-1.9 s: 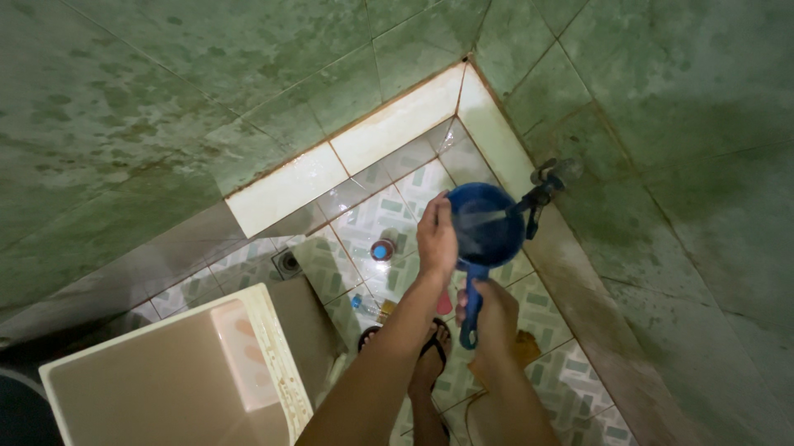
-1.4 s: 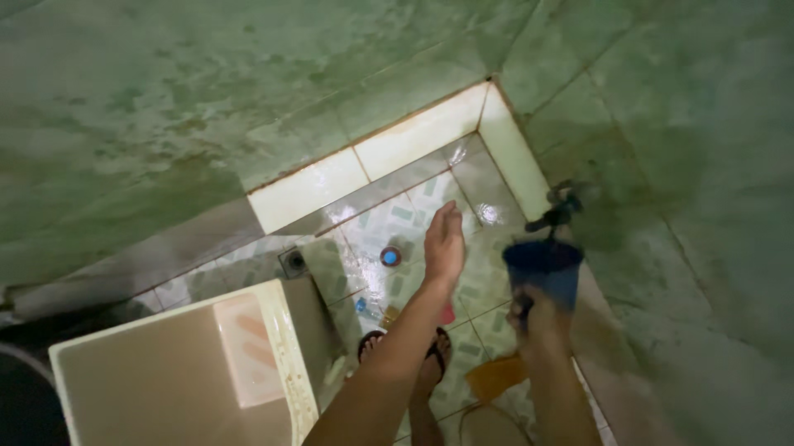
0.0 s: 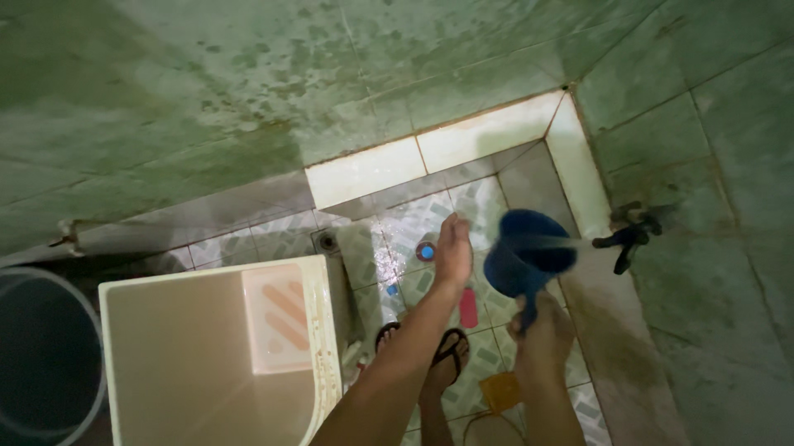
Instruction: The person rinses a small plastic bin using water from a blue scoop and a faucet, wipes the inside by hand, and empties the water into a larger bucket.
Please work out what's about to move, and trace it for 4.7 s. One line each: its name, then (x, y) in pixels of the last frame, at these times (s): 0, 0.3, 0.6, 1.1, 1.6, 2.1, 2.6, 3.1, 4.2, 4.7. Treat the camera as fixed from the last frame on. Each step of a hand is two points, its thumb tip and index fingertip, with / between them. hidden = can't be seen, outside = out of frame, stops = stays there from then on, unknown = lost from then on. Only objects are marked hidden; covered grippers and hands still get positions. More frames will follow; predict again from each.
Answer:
blue plastic water scoop: (530, 254) (554, 269) (550, 256) (559, 272) (556, 308) (555, 340) (511, 349) (492, 418) outside outside
blue-capped bottle of red liquid: (426, 251) (426, 251) (426, 251) (426, 251) (426, 251) (426, 251) (426, 251) hidden outside outside
left hand: (460, 223)/(456, 214) (498, 239)/(491, 233) (513, 240)/(503, 235) (512, 242)/(514, 245) (502, 257)/(509, 259) (487, 273)/(489, 293) (424, 284)/(424, 257) (428, 335)/(432, 328) outside outside
right hand: (541, 292)/(525, 294) (549, 321)/(538, 304) (546, 322)/(543, 312) (555, 347)/(557, 337) (531, 391)/(542, 380) (539, 420)/(549, 420) (499, 400)/(499, 399) outside outside outside

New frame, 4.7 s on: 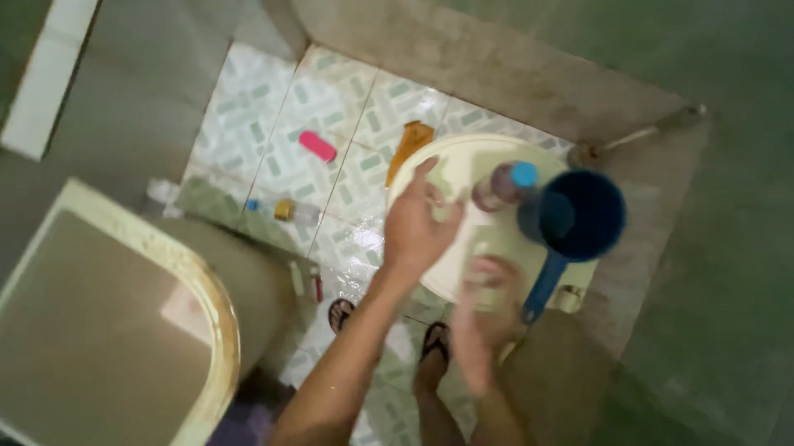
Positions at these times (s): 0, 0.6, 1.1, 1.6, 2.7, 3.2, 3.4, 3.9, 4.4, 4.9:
clear bottle with yellow label and blue cap: (288, 211) (288, 211) (305, 200) (378, 202) (485, 213) stops
pink scrub brush: (318, 146) (318, 146) (344, 180) (420, 225) (489, 246) stops
small red bottle with white cap: (316, 285) (316, 285) (316, 285) (316, 285) (316, 285) (316, 285) (316, 285) (330, 272) (411, 268) (448, 248)
small pale bottle with white cap: (296, 278) (296, 278) (296, 278) (296, 278) (296, 278) (296, 278) (296, 278) (304, 270) (378, 244) (434, 221)
left hand: (456, 208)/(431, 169) (301, 193)/(289, 221) (312, 195)/(314, 207) (387, 212)/(364, 191) (439, 276)/(426, 272) (299, 282)/(291, 277) (300, 270)/(289, 266) (316, 276)/(305, 284) (393, 251)/(379, 233) (434, 233)/(423, 207)
right hand: (470, 277)/(477, 264) (326, 158)/(337, 148) (333, 187)/(344, 185) (392, 237)/(419, 215) (449, 284)/(445, 294) (319, 286)/(327, 287) (317, 275)/(324, 274) (330, 282)/(337, 273) (406, 269)/(418, 257) (437, 243)/(449, 239)

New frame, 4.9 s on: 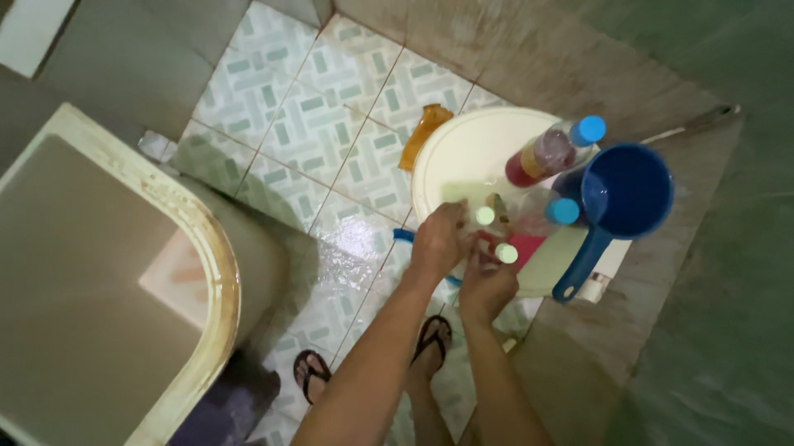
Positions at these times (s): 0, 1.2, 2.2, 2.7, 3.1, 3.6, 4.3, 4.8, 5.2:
cream plastic bin: (112, 279) (148, 280) (156, 199) (189, 81) (191, 23) (174, 15) (178, 16) (184, 11) (218, 61)
small red bottle with white cap: (495, 250) (519, 260) stops
small pale bottle with white cap: (478, 217) (499, 235) stops
left hand: (473, 232)/(463, 199) (44, 374)/outside outside outside/(7, 224) (104, 166)/(122, 178) (105, 163)/(123, 175) (141, 165)/(112, 168) (108, 157)/(88, 158) (75, 173)/(73, 173)
right hand: (474, 245)/(488, 241) (197, 274)/(241, 246) (172, 135)/(219, 127) outside (193, 28)/outside (229, 81)/outside (216, 69)/outside (217, 59)/outside (226, 149)/(278, 124)

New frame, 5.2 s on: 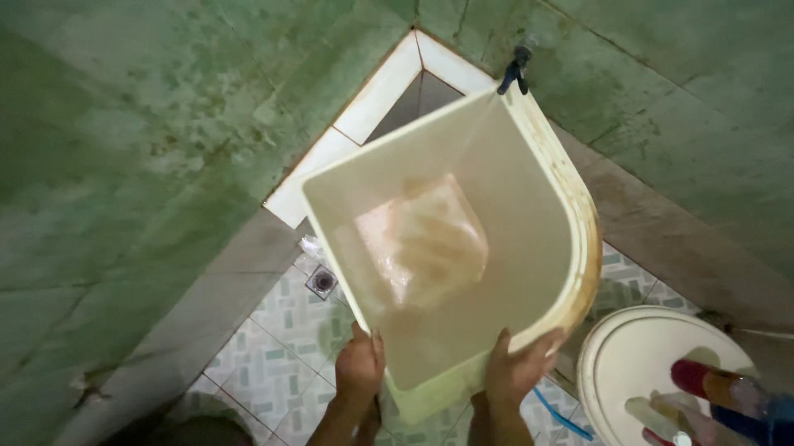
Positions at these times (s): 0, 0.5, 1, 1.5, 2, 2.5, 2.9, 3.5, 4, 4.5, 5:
blue plastic water scoop: (759, 424) (759, 424) (759, 424) (759, 424) (759, 424) (759, 424) outside (643, 256) (491, 176) (477, 151) (479, 133)
cream plastic bin: (447, 245) (468, 226) (441, 202) (445, 199) (448, 188) stops
left hand: (378, 332)/(364, 328) (345, 213)/(336, 217) (392, 293)/(334, 254) (434, 342)/(349, 289) outside outside outside (650, 259)/(639, 256) (478, 147)/(472, 136) (459, 119)/(454, 119) (460, 99)/(454, 102)
right hand: (501, 335)/(563, 332) (449, 376)/(494, 364) (478, 340)/(462, 346) (500, 359)/(481, 363) outside outside outside (731, 370)/(729, 350) (521, 210)/(515, 206) (498, 139)/(491, 144) (499, 114)/(489, 124)

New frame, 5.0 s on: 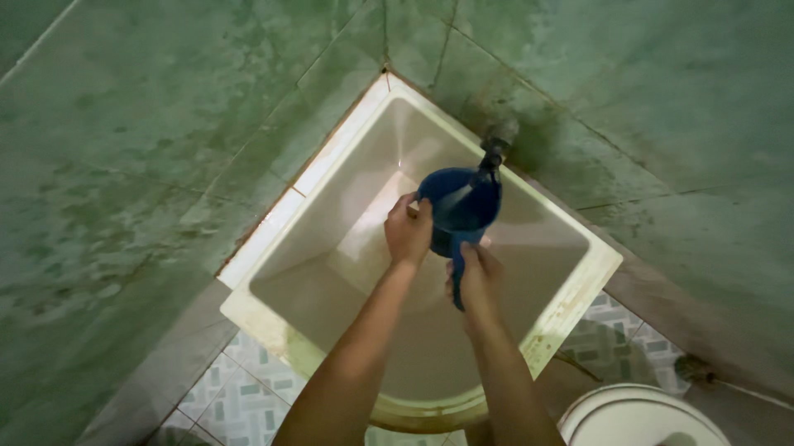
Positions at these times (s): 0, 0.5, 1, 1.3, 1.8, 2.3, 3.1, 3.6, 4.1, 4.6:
blue plastic water scoop: (459, 209) (454, 211) (448, 208) (458, 215) (475, 234) (469, 238) (460, 237) (442, 202) (302, 244) (320, 254)
left hand: (424, 199)/(419, 195) (424, 200)/(416, 189) (421, 200)/(403, 187) (415, 192)/(393, 182) (401, 197)/(385, 187) (389, 203)/(375, 202) (350, 224)/(346, 227) (384, 206)/(381, 199) (248, 270)/(248, 265) (176, 294)/(180, 288)
right hand: (464, 246)/(453, 253) (461, 246)/(451, 256) (465, 246)/(450, 264) (470, 254)/(457, 265) (475, 254)/(470, 258) (476, 259)/(469, 265) (456, 263)/(449, 271) (457, 248)/(446, 258) (295, 319)/(303, 302) (276, 323)/(286, 309)

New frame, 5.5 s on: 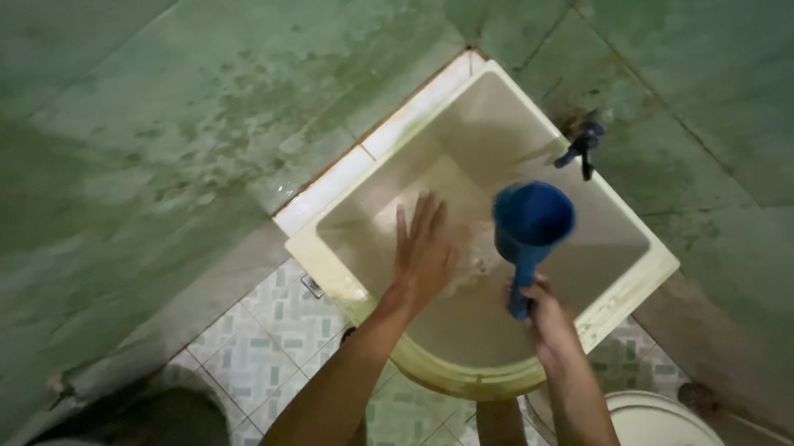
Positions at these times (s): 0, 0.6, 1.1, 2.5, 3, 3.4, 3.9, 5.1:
blue plastic water scoop: (532, 222) (532, 189) (531, 197) (564, 222) (576, 228) (582, 221) (557, 281) (559, 235)
left hand: (451, 248)/(440, 204) (506, 223)/(498, 175) (433, 229)/(432, 190) (543, 229)/(525, 221) (548, 233)/(531, 213) (549, 231)/(534, 195) (511, 230)/(488, 199) (517, 217)/(491, 178)
right hand: (526, 292)/(524, 276) (540, 237)/(529, 251) (537, 251)/(528, 261) (566, 272)/(559, 287) (580, 280)/(566, 288) (593, 270)/(574, 276) (573, 288)/(564, 294) (579, 256)/(566, 256)

